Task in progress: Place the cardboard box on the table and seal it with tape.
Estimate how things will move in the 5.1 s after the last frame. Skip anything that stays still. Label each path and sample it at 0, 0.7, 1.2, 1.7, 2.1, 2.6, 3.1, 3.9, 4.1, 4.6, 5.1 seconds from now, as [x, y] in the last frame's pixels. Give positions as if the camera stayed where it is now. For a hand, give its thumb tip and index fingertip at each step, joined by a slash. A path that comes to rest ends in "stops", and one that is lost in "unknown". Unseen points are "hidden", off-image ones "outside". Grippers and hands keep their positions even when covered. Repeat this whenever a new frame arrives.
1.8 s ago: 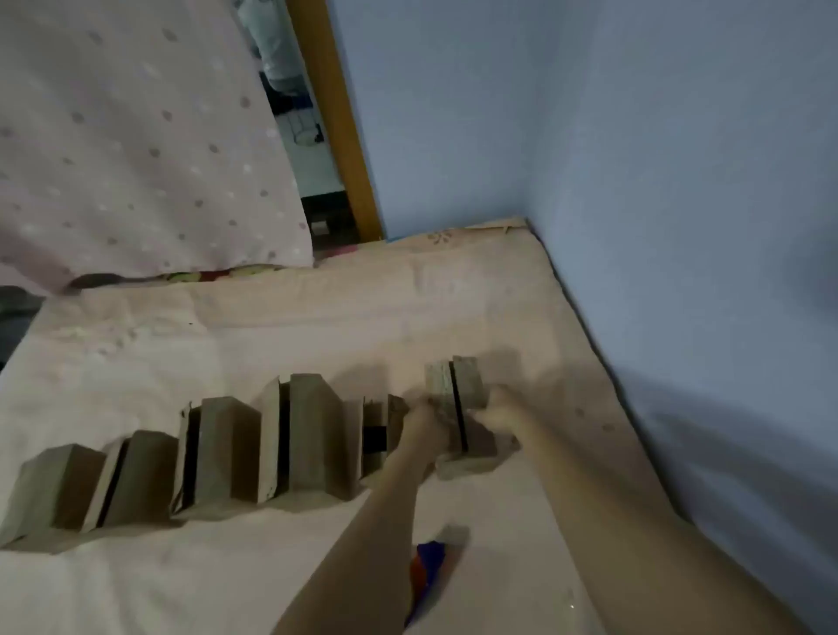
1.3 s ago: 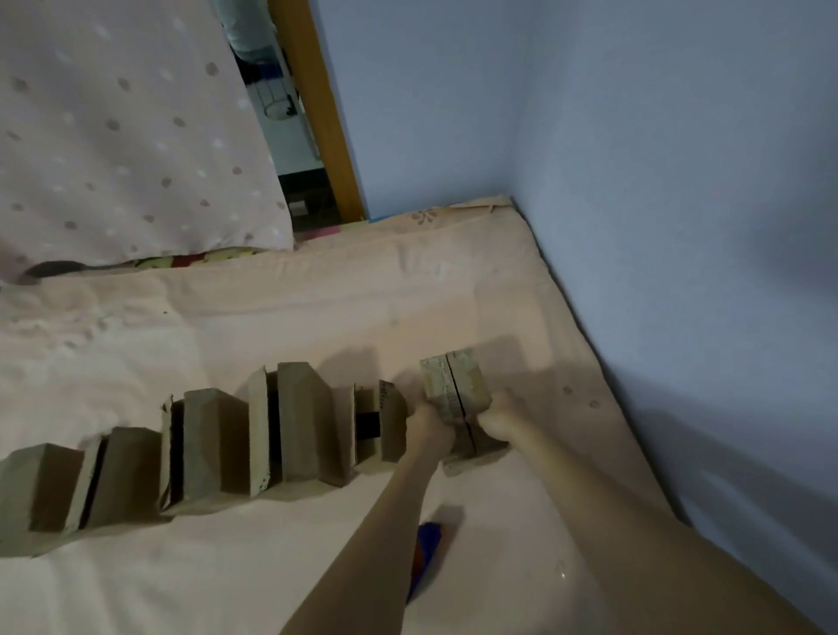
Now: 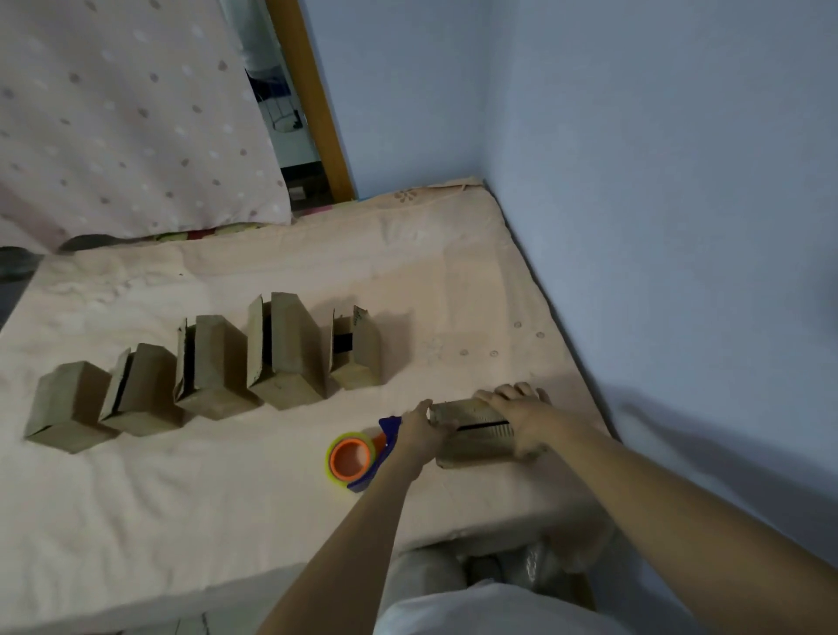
small cardboard box with closed flaps: [477, 431] [486, 424] [488, 422] [489, 423] [490, 426] [497, 433] stops
blue and orange tape dispenser: [363, 456] [363, 456] [365, 449] [383, 403] [456, 387] [469, 405] [476, 406] [477, 403] [463, 403] [448, 418] [448, 418]
left hand: [452, 420]/[430, 399] [444, 415]/[443, 417] [388, 470]/[366, 461] [359, 387]/[368, 406] [454, 357]/[443, 386] [470, 374]/[447, 403] [484, 381]/[453, 403] [490, 387]/[457, 400] [479, 386]/[445, 398] [467, 403]/[425, 415] [466, 402]/[424, 412]
right hand: [521, 454]/[478, 389] [518, 405]/[521, 401] [519, 405]/[523, 403] [520, 403]/[524, 402] [517, 395]/[530, 402] [516, 394]/[509, 396] [524, 399]/[521, 399] [524, 394]/[524, 398] [546, 396]/[546, 403] [547, 403]/[553, 412] [549, 412]/[550, 413]

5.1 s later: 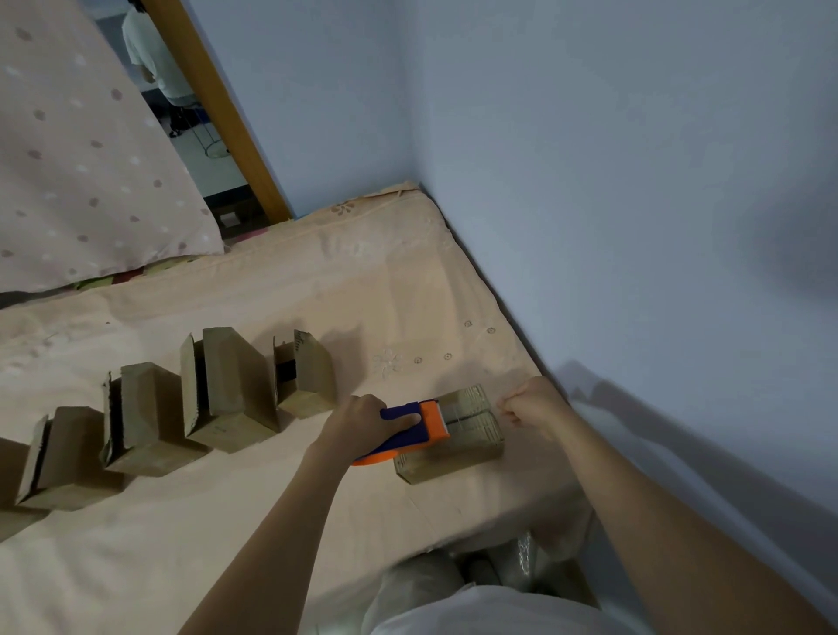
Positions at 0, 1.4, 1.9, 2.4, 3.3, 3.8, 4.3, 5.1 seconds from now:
blue and orange tape dispenser: [402, 433] [401, 432] [405, 432] [405, 429] [368, 436] stops
left hand: [417, 413]/[378, 431] [417, 415]/[380, 427] [420, 416]/[379, 424] [423, 412]/[381, 421] [389, 415]/[350, 421] [393, 422]/[349, 420] [392, 422]/[352, 419] [387, 424]/[347, 430]
right hand: [504, 409]/[505, 409] [468, 404]/[488, 403] [468, 454]/[465, 424] [453, 431]/[455, 413] [452, 438]/[461, 425] [455, 442]/[465, 421] [430, 468]/[435, 428] [431, 443]/[440, 443]

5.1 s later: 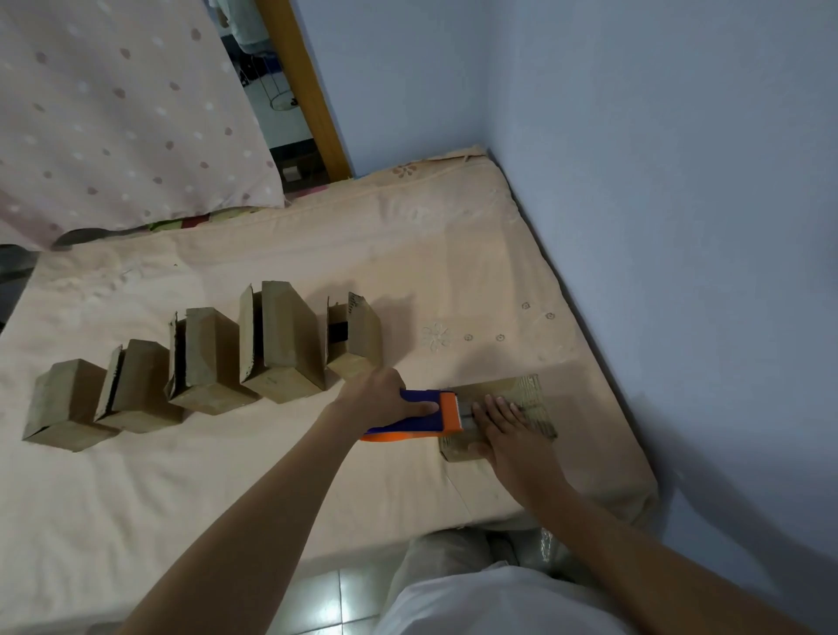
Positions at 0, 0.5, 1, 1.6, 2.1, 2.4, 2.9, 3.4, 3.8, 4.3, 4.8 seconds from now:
blue and orange tape dispenser: [412, 415] [412, 416] [392, 424] [393, 422] [391, 423] [386, 423] [373, 424] [381, 428] [344, 405] [372, 431] [372, 439]
left hand: [435, 400]/[394, 399] [435, 400]/[397, 399] [417, 409]/[374, 411] [416, 407]/[377, 402] [413, 409]/[373, 410] [408, 410]/[370, 411] [394, 409]/[358, 418] [412, 413]/[369, 407] [380, 411]/[379, 398] [392, 436]/[375, 435] [430, 417]/[434, 423]
right hand: [478, 426]/[484, 426] [476, 427]/[486, 423] [477, 430]/[486, 420] [452, 453]/[452, 413] [447, 440]/[452, 415] [450, 447]/[453, 418] [450, 449]/[453, 418] [452, 446]/[455, 422] [451, 447]/[457, 424] [444, 446]/[451, 410] [447, 449]/[457, 424]

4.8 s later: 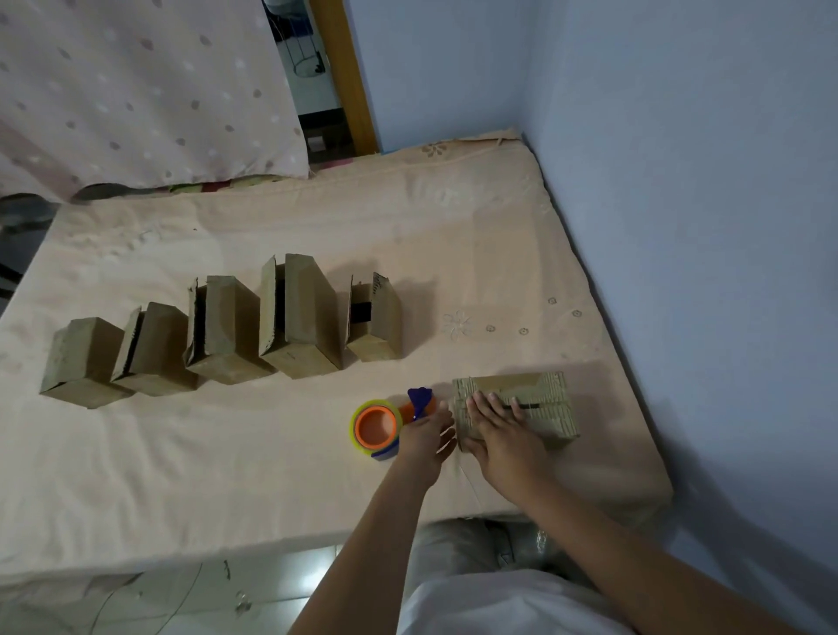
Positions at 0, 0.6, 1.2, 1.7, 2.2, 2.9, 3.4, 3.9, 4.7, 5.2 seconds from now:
small cardboard box with closed flaps: [515, 410] [514, 410] [515, 409] [512, 410] [511, 412] [513, 413] [511, 414] [515, 413] [513, 401] [498, 403]
left hand: [450, 407]/[454, 414] [445, 439]/[448, 430] [453, 403]/[464, 416] [494, 393]/[465, 399] [478, 387]/[463, 413] [496, 415]/[466, 402] [496, 404]/[470, 402] [468, 402]/[465, 405] [485, 393]/[472, 387] [484, 401]/[468, 395]
right hand: [465, 441]/[475, 416] [465, 435]/[470, 396] [474, 432]/[469, 390] [519, 392]/[560, 391] [541, 386]/[555, 400] [536, 409]/[552, 397] [528, 398]/[554, 396] [563, 390]/[559, 400] [518, 381]/[530, 383] [508, 400]/[511, 404]

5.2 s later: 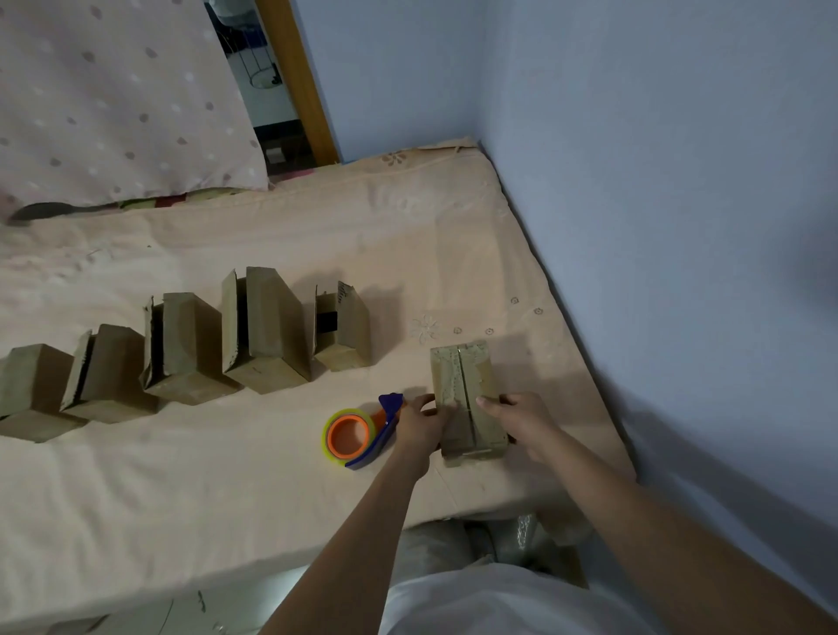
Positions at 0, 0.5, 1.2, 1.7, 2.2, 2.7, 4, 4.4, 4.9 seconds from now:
blue and orange tape dispenser: [361, 431] [361, 431] [363, 425] [383, 414] [403, 423] [406, 430] [382, 448] stops
left hand: [454, 401]/[439, 397] [446, 393]/[437, 392] [373, 447]/[363, 435] [367, 405]/[370, 413] [383, 407]/[385, 416] [396, 407]/[393, 417] [391, 430]/[374, 436] [388, 430]/[374, 434] [395, 433]/[378, 440]
right hand: [477, 399]/[481, 402] [475, 395]/[478, 395] [477, 392]/[477, 403] [474, 363]/[464, 362] [451, 397]/[447, 400] [456, 410]/[447, 407] [514, 426]/[521, 440] stops

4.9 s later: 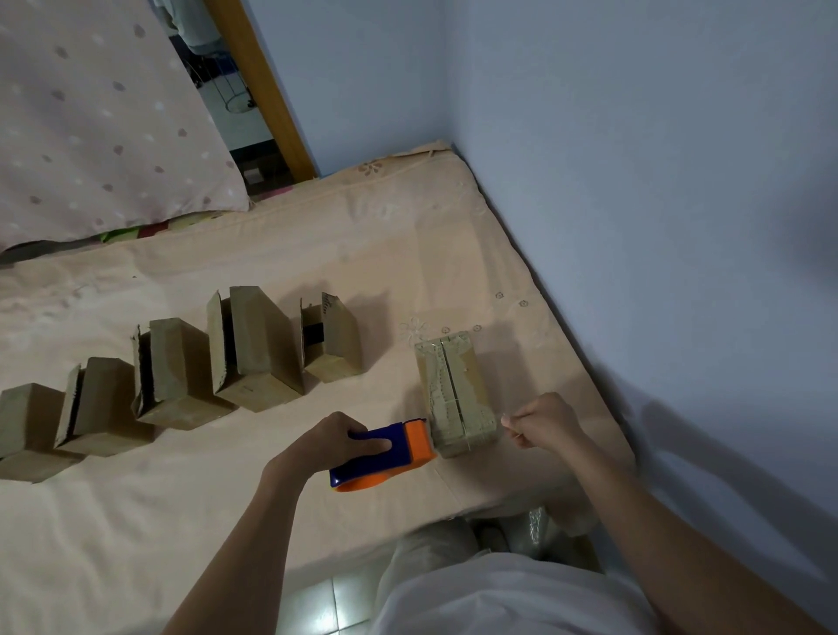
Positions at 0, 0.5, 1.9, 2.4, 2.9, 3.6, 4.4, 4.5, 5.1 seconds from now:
blue and orange tape dispenser: [381, 456] [386, 454] [359, 459] [379, 452] [339, 423] [365, 454] [365, 462] stops
left hand: [389, 436]/[374, 445] [394, 437]/[378, 443] [366, 448]/[351, 450] [405, 439]/[366, 427] [365, 414]/[348, 411] [382, 440]/[379, 462] [435, 449]/[429, 449] [440, 449]/[432, 449] [411, 421]/[425, 440]
right hand: [505, 418]/[508, 430] [497, 414]/[502, 427] [460, 425]/[490, 416] stops

